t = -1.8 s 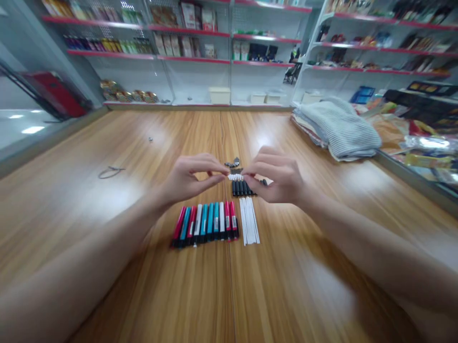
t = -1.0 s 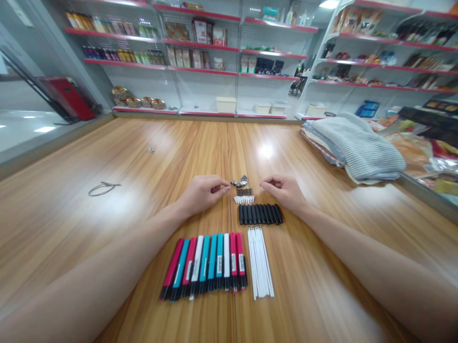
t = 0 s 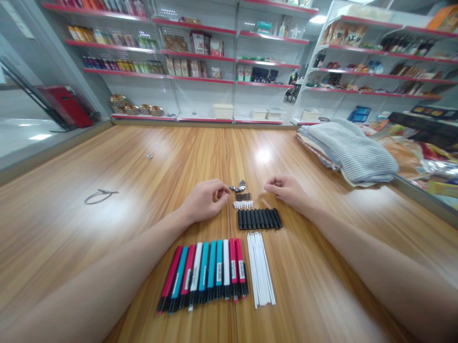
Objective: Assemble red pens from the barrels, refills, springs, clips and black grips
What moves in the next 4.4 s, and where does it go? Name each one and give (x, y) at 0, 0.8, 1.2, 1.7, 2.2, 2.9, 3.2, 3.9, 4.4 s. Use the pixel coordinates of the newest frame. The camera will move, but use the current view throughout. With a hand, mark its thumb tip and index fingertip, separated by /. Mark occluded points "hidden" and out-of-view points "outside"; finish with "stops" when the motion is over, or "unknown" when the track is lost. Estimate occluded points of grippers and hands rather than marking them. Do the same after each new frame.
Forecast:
red pen barrel: (241, 268) (241, 268) (243, 267) (239, 270) (244, 197) (238, 188) (238, 193) stops
left hand: (228, 196)/(230, 196) (229, 208)/(232, 206) (229, 206)/(233, 206) (230, 205)/(234, 206) (231, 206)/(244, 194) (235, 194)/(239, 187) (236, 198)/(237, 193) (228, 196)/(231, 196) (230, 197)/(234, 198)
right hand: (265, 185)/(268, 189) (251, 259)/(240, 259) (251, 258)/(242, 256) (246, 256)/(244, 256) (252, 200)/(249, 195) (252, 187)/(248, 184) (253, 190)/(249, 189) (281, 235)/(280, 235) (263, 261)/(296, 261)

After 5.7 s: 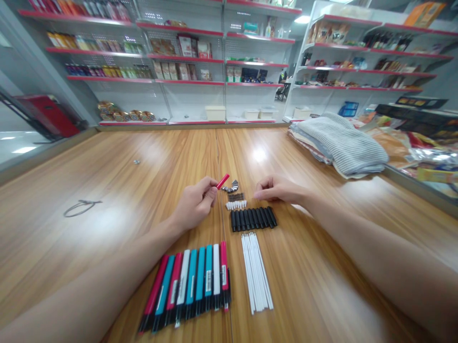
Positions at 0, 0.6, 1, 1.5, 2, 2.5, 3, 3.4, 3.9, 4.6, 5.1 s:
red pen barrel: (218, 186) (219, 186) (219, 186) (219, 186) (219, 185) (219, 187) (218, 193) (222, 199) (209, 176) (220, 189) (221, 191)
white ink refill: (264, 271) (264, 270) (273, 270) (287, 273) (285, 246) (264, 177) (255, 185) (264, 180) (264, 186) hidden hidden
left hand: (218, 190)/(220, 193) (218, 190)/(219, 192) (217, 190)/(219, 193) (218, 190)/(219, 193) (218, 190)/(219, 192) (216, 189)/(221, 189) (225, 196)/(227, 186) (228, 200)/(229, 199) (212, 179)/(213, 176) (223, 189)/(224, 191) (226, 192)/(227, 193)
right hand: (256, 200)/(263, 203) (266, 258)/(279, 243) (269, 259)/(279, 243) (284, 260)/(287, 253) (283, 241)/(282, 237) (267, 175)/(271, 175) (258, 188)/(256, 186) (267, 181)/(261, 184) (261, 186)/(254, 187) (246, 199)/(248, 200) (246, 201)/(248, 201)

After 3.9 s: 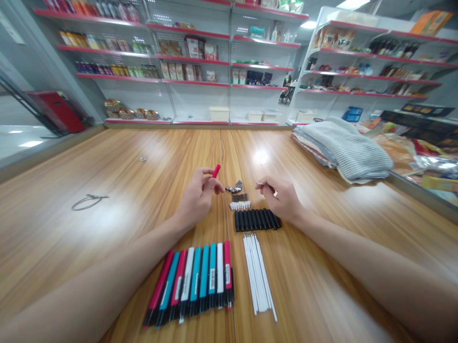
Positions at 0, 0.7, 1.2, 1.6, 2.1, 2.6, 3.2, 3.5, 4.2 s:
red pen barrel: (214, 176) (224, 189) (225, 191) (222, 193) (226, 190) (226, 190) (220, 190) (223, 193) (229, 199)
white ink refill: (268, 188) hidden hidden hidden hidden hidden hidden (270, 196) (270, 213)
small white plastic pen insert: (249, 205) (249, 205) (249, 205) (249, 205) (250, 203) (250, 201) (254, 196) (252, 191) (248, 199)
left hand: (217, 179)/(218, 176) (227, 189)/(228, 191) (230, 192)/(231, 193) (226, 187)/(228, 192) (228, 191)/(232, 193) (227, 190)/(233, 196) (223, 185)/(224, 189) (232, 195)/(231, 193) (237, 203)/(240, 199)
right hand: (265, 187)/(257, 189) (249, 200)/(250, 201) (249, 202)/(251, 202) (252, 201)/(251, 201) (256, 201)/(250, 200) (254, 200)/(253, 200) (256, 194)/(255, 195) (257, 191)/(255, 191) (253, 204)/(245, 198)

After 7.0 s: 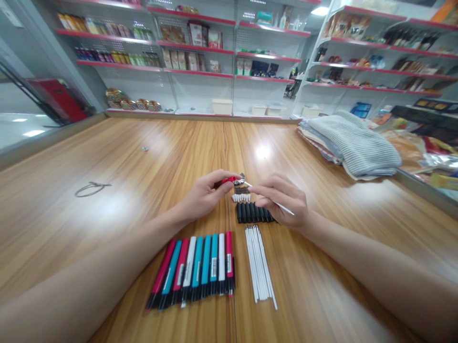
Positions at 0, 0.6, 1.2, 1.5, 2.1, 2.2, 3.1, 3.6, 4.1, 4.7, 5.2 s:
red pen barrel: (225, 181) (230, 192) (225, 188) stops
white ink refill: (270, 198) (259, 199) (254, 185) (248, 185) (242, 191) (242, 191) (238, 184) stops
left hand: (234, 186)/(242, 179) (241, 197)/(241, 198) (236, 190)/(238, 188) (237, 190)/(239, 189) (239, 196)/(243, 193) (239, 196)/(242, 194) (234, 188)/(235, 190) stops
right hand: (258, 203)/(251, 189) (250, 209)/(240, 188) (264, 185)/(265, 186) (263, 183)/(266, 186) (255, 192)/(260, 193) (255, 193)/(259, 194) (257, 185)/(250, 186) (259, 188)/(252, 188) (258, 188)/(254, 189) (258, 189)/(255, 189) (259, 184)/(256, 184)

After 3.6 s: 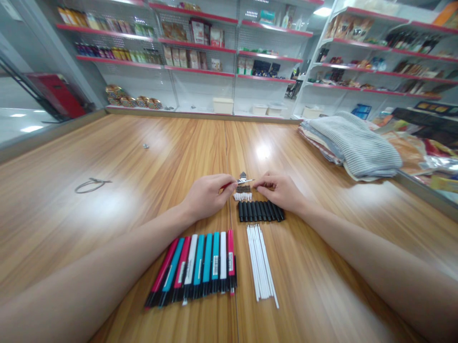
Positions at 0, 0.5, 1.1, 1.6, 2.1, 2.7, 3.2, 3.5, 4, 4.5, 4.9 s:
left hand: (236, 187)/(236, 190) (236, 187)/(236, 190) (236, 187)/(237, 190) (237, 190)/(238, 191) (237, 190)/(238, 191) (237, 190)/(238, 192) (238, 193)/(238, 195) stops

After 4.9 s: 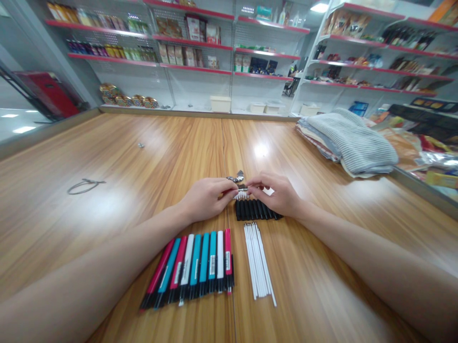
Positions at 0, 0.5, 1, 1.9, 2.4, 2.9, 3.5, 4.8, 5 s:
red pen barrel: (225, 192) (213, 177) (212, 182) (212, 181) (215, 182) (216, 184) (216, 186) (217, 188) (217, 190)
white ink refill: (239, 190) (222, 170) (221, 179) (221, 178) (229, 177) (229, 180) (230, 181) (232, 184) (233, 185)
small metal spring: (245, 189) (230, 164) (230, 176) hidden hidden hidden hidden hidden hidden
black pen grip: (278, 210) (278, 210) (278, 210) (278, 210) (278, 210) (279, 208) (280, 209) (278, 188) (259, 178)
left hand: (237, 194)/(237, 194) (223, 175)/(222, 179) (225, 179)/(225, 175) (222, 180)/(226, 175) (230, 180)/(230, 178) (230, 182)/(225, 190) (230, 184)/(226, 191) (231, 187)/(225, 195) (232, 188)/(228, 194)
right hand: (252, 191)/(247, 186) (263, 172)/(258, 173) (258, 178)/(254, 176) (258, 179)/(253, 178) (265, 188)/(266, 187) (274, 202)/(270, 196) (275, 202)/(271, 199) (276, 183)/(273, 182) (267, 177)/(264, 175)

